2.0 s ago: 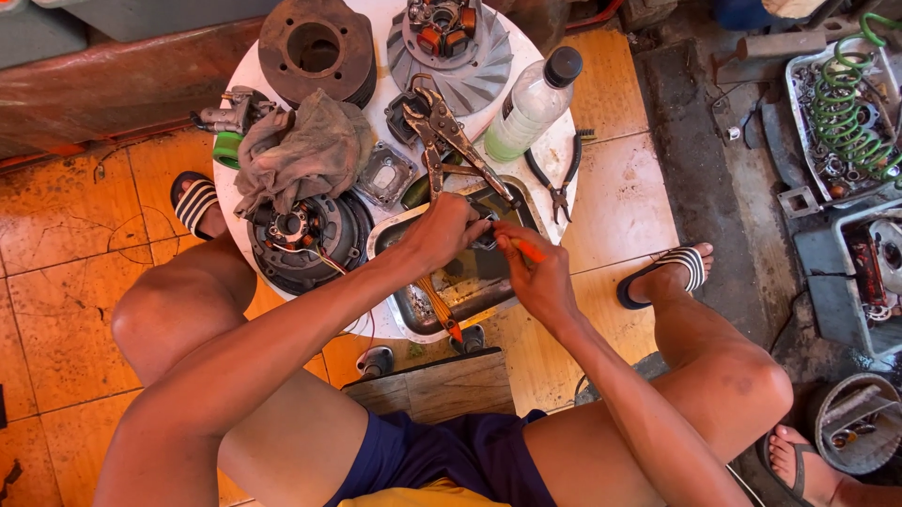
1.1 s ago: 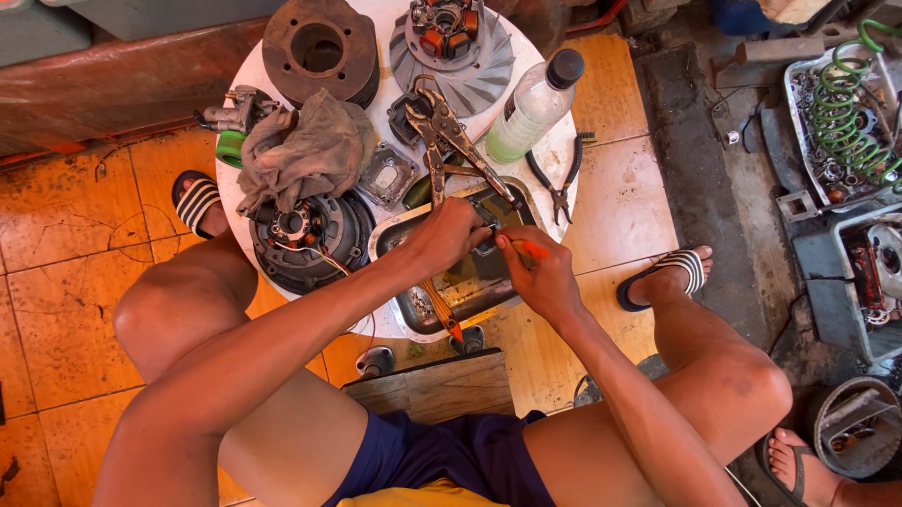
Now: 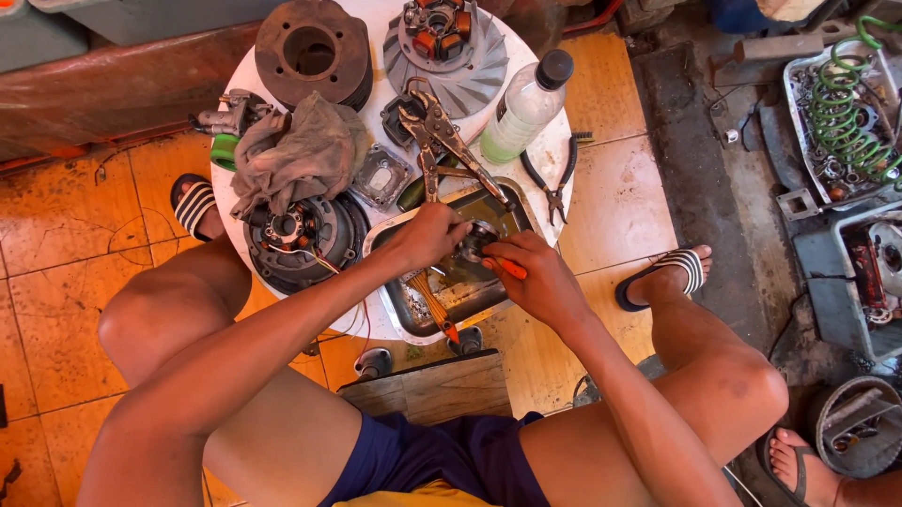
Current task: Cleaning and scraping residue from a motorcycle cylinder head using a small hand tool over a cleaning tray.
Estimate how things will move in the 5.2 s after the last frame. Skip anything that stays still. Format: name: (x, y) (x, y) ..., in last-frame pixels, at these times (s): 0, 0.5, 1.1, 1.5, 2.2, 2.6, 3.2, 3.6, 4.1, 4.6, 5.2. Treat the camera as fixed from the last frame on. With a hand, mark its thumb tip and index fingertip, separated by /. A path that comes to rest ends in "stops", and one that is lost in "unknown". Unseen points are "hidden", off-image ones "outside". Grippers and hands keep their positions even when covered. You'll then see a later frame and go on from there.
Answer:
paintbrush with orange-tipped handle: (503, 263) (487, 286) (479, 290) (492, 249) (495, 231) (479, 239) (529, 226) (562, 226) (596, 255) (599, 271) (592, 232)
left hand: (466, 233)/(463, 247) (457, 224)/(459, 228) (457, 227)/(462, 224) (453, 229)/(460, 231) (452, 229)/(458, 231) (460, 229)/(464, 234) (456, 250)/(462, 237) (471, 267)/(462, 240) (459, 272)/(468, 253) (454, 268)/(465, 254) (469, 271)/(477, 249)
right hand: (489, 260)/(485, 253) (477, 270)/(465, 258) (470, 270)/(462, 254) (474, 246)/(476, 246) (482, 224)/(482, 228) (467, 237)/(467, 235) (507, 223)/(504, 224) (544, 218)/(540, 220) (572, 247)/(565, 246) (573, 259)/(566, 261) (575, 225)/(568, 227)

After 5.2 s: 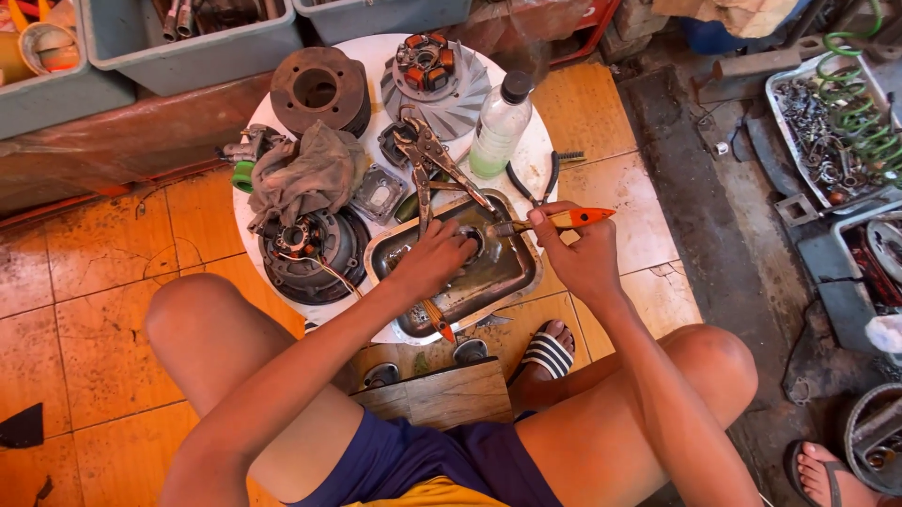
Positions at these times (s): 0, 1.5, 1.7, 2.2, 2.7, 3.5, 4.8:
small metal engine piston: (469, 244) (443, 249) (440, 254) (438, 244) (441, 242) (438, 235) (457, 254)
paintbrush with orange-tipped handle: (555, 221) (519, 231) (501, 247) (478, 289) (472, 313) (465, 312) (494, 275)
left hand: (461, 274)/(466, 253) (426, 232)/(432, 238) (420, 232)/(433, 244) (416, 231)/(430, 240) (419, 227)/(434, 236) (410, 227)/(425, 234) (438, 243)/(454, 250)
right hand: (540, 216)/(535, 219) (503, 228)/(496, 226) (496, 231)/(478, 239) (453, 262)/(446, 261) (448, 285)/(441, 279) (425, 287)/(423, 279) (481, 241)/(469, 249)

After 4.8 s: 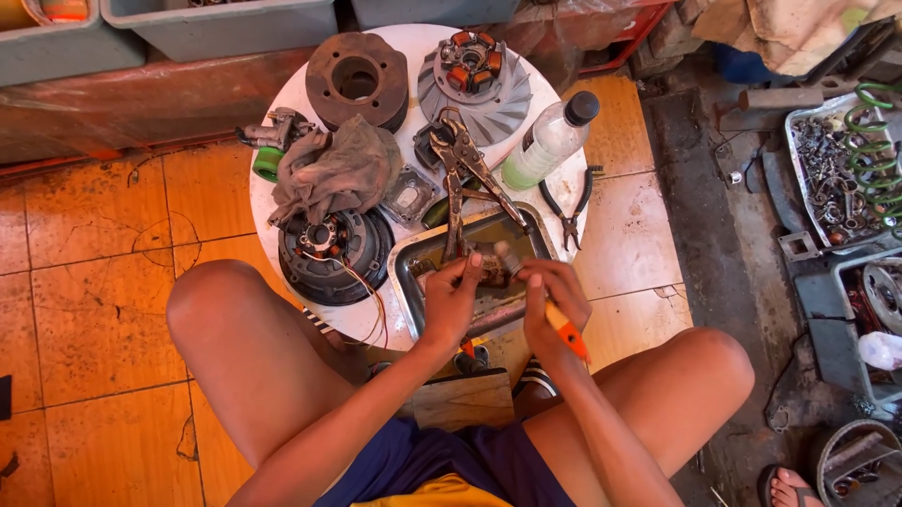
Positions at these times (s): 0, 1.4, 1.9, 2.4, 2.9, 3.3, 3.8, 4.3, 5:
paintbrush with orange-tipped handle: (547, 307) (562, 300) (564, 296) (559, 307) (547, 323) (538, 331) (528, 332) (520, 342) (528, 331)
left hand: (473, 258)/(487, 265) (483, 277)/(489, 285) (485, 276)/(489, 284) (473, 269)/(479, 281) (463, 257)/(475, 263) stops
right hand: (537, 270)/(520, 275) (544, 263)/(518, 282) (545, 266)/(520, 290) (540, 274)/(517, 298) (526, 290)/(507, 310) (517, 298)/(501, 316) (508, 300)/(494, 315) (501, 309)/(488, 317) (512, 298)/(492, 311)

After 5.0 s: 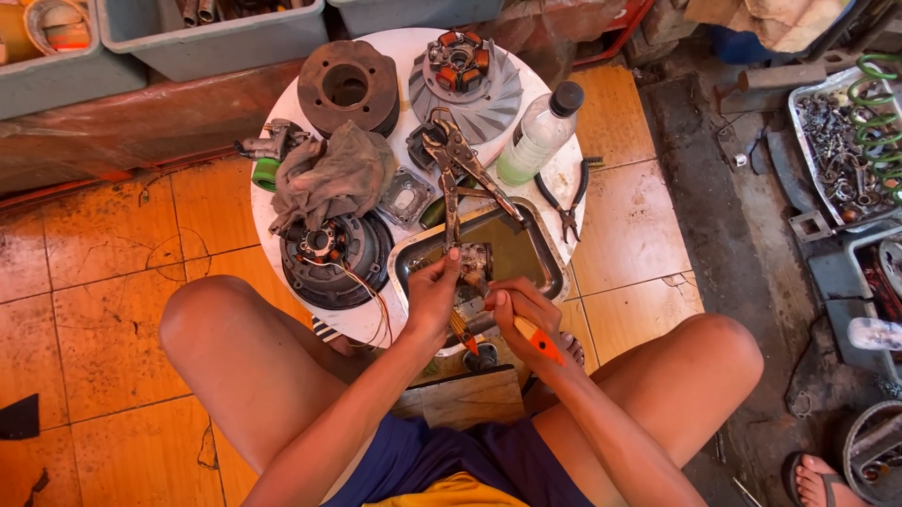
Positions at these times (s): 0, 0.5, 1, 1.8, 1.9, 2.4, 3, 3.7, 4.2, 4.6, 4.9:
small metal engine piston: (474, 263) (469, 261) (479, 270) (484, 283) (484, 282) (473, 275) (450, 257) (465, 272) (471, 276) stops
paintbrush with orange-tipped handle: (520, 323) (524, 315) (532, 307) (555, 270) (552, 266) (546, 272) (519, 284) (525, 290) (528, 306) (538, 296) (533, 305)
left hand: (456, 248)/(465, 253) (453, 247)/(464, 252) (467, 255)/(473, 255) (472, 269)/(480, 268) (470, 268)/(477, 267) (451, 261)/(464, 270) (430, 233)/(427, 236) (440, 250)/(445, 294) (448, 263)/(463, 264) (450, 264)/(474, 277) (449, 265)/(465, 257)
right hand: (503, 291)/(485, 305) (509, 281)/(493, 297) (512, 275)/(492, 292) (541, 244)/(515, 271) (541, 238)/(518, 263) (512, 252)/(499, 273) (505, 270)/(508, 268) (508, 270)/(507, 269) (510, 280)/(493, 279) (520, 269)/(499, 276) (508, 277)/(488, 286)

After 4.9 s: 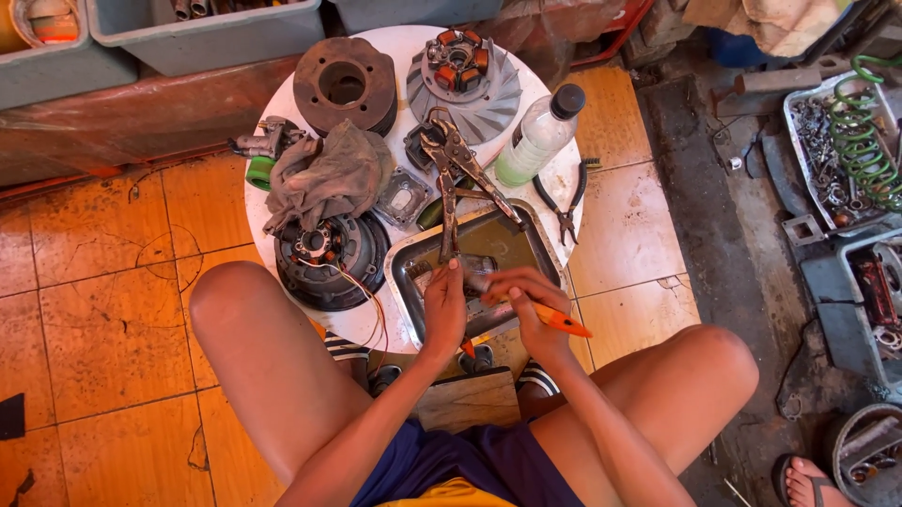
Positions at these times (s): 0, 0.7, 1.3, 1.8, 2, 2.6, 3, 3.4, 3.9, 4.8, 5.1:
small metal engine piston: (478, 273) (473, 266) (489, 264) (501, 260) (503, 263) (487, 272) (486, 262) (486, 264) (489, 271) (486, 267) (486, 259)
paintbrush with orange-tipped handle: (536, 308) (529, 316) (556, 304) (527, 288) (527, 284) (515, 297) (527, 289) (543, 285) (542, 305) (540, 304) (521, 321)
left hand: (450, 265)/(467, 257) (448, 265)/(462, 259) (468, 252)/(483, 281) (489, 253)/(503, 267) (496, 256)/(498, 254) (475, 262)/(471, 268) (470, 265)/(471, 275) (474, 269)/(474, 275) (477, 271)/(480, 276) (468, 267)/(470, 270) (472, 262)/(470, 265)
right hand: (512, 279)/(491, 288) (512, 291)/(491, 296) (536, 275)/(516, 278) (505, 282)/(511, 249) (504, 283)/(510, 246) (492, 290)/(495, 254) (504, 274)/(509, 250) (532, 274)/(523, 269) (524, 278)/(504, 283) (519, 275)/(503, 285) (496, 297)/(491, 299)

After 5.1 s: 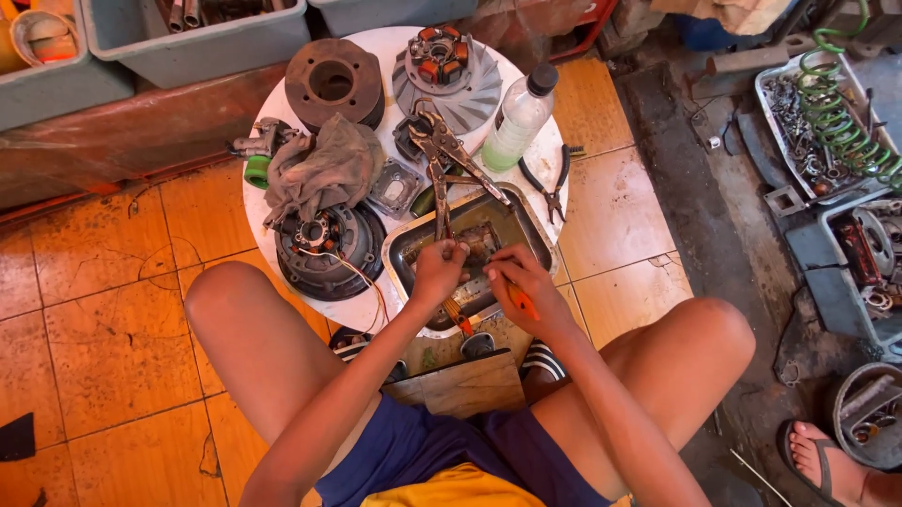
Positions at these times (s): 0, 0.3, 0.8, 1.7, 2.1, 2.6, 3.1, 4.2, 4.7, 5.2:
paintbrush with orange-tipped handle: (513, 289) (530, 255) (517, 235) (519, 277) (515, 275) (524, 274) (529, 275) (510, 296) (515, 283) (522, 284)
left hand: (465, 245)/(464, 250) (464, 248)/(463, 251) (469, 250)/(466, 253) (463, 241)/(464, 243) (464, 243)/(466, 245) (473, 260)/(471, 264) (479, 269)/(477, 275) (466, 246)/(472, 252) stops
right hand: (488, 267)/(484, 271) (510, 247)/(515, 250) (500, 229)/(511, 237) (503, 252)/(488, 259) (502, 246)/(485, 249) (509, 246)/(490, 256) (518, 246)/(498, 258) (493, 269)/(483, 275) (494, 260)/(485, 267) (503, 257)/(491, 265)

